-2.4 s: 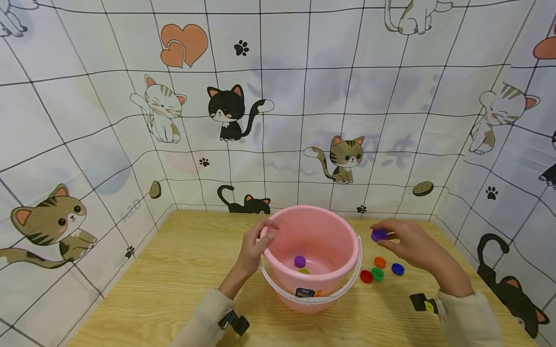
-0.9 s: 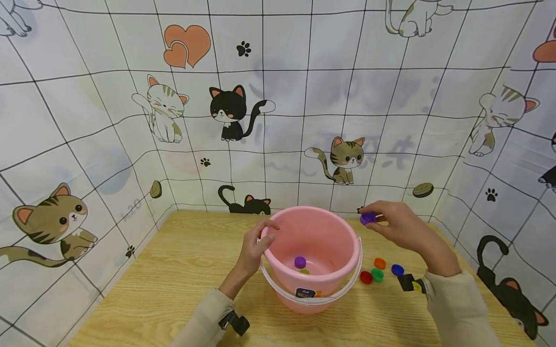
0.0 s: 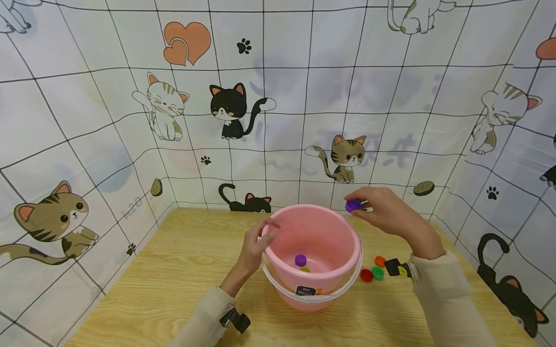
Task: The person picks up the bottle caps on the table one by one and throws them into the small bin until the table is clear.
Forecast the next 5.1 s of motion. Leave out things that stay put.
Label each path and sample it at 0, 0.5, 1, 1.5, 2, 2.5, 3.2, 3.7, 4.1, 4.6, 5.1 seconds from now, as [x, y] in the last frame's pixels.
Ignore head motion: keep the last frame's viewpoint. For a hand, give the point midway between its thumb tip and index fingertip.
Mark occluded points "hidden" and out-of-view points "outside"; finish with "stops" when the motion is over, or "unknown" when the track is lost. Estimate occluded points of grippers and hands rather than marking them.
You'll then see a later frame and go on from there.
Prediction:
purple bottle cap: [353, 205] [341, 201] [329, 200] [318, 201] [314, 201] [312, 201] [312, 202] [311, 201] [308, 257] stops
right hand: [353, 209] [340, 204] [328, 205] [318, 205] [314, 204] [313, 204] [312, 205] [311, 205] [312, 205] [326, 207] [355, 218]

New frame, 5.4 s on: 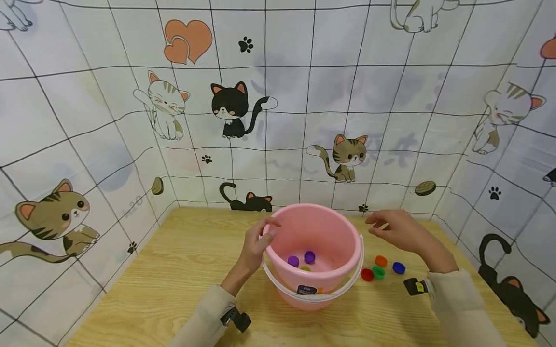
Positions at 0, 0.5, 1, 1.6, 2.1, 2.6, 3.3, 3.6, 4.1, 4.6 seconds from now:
right hand: [371, 228] [385, 242] [394, 249] [397, 255] [399, 259] [398, 263] [398, 267] stops

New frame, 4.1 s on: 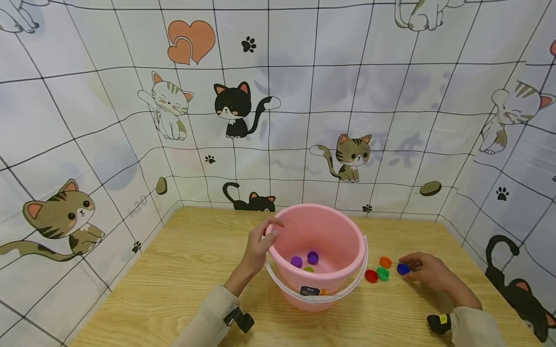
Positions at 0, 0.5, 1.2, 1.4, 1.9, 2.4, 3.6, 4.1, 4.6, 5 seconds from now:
blue bottle cap: [403, 269] [403, 268] [404, 267] [405, 266] [405, 265] [405, 262] [403, 256] [402, 253] [398, 251] [398, 249]
right hand: [406, 269] [406, 269] [406, 268] [407, 267] [407, 265] [407, 263] [403, 258] [402, 256] [399, 253] [399, 252]

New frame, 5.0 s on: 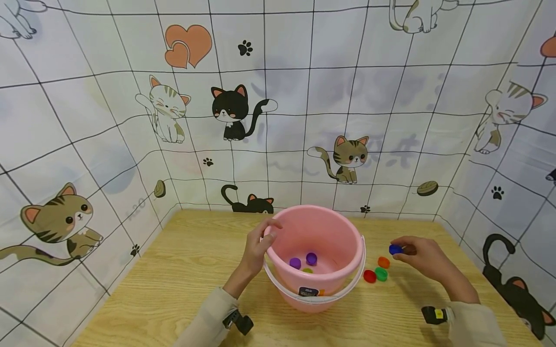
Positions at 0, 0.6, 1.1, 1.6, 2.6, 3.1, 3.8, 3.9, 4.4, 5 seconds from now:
blue bottle cap: [395, 249] [393, 247] [392, 247] [392, 246] [382, 239] [377, 232] [371, 224] [369, 223] [363, 217] [348, 208]
right hand: [396, 252] [394, 251] [393, 250] [393, 248] [383, 242] [377, 234] [370, 226] [370, 225] [364, 218] [350, 211]

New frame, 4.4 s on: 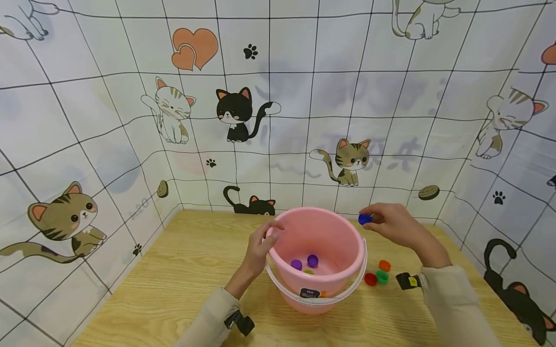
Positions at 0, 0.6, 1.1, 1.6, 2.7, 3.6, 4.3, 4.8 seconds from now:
blue bottle cap: [365, 219] [350, 210] [338, 205] [330, 205] [322, 199] stops
right hand: [366, 221] [352, 213] [340, 208] [332, 207] [324, 202] stops

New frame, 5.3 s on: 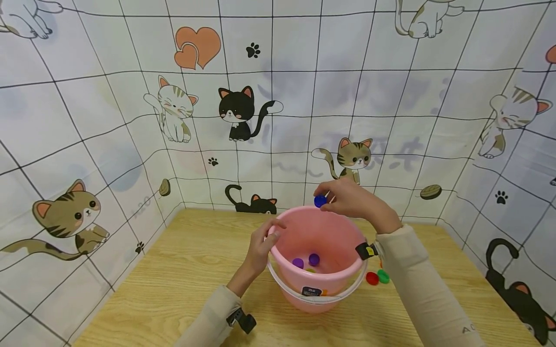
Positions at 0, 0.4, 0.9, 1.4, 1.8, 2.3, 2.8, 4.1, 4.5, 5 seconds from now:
blue bottle cap: [321, 201] [319, 202] [319, 202] [310, 261] hidden hidden hidden hidden hidden hidden
right hand: [322, 204] [320, 204] [320, 205] [321, 205] [327, 207] [350, 210] [361, 221] [380, 246] [385, 248] [394, 254]

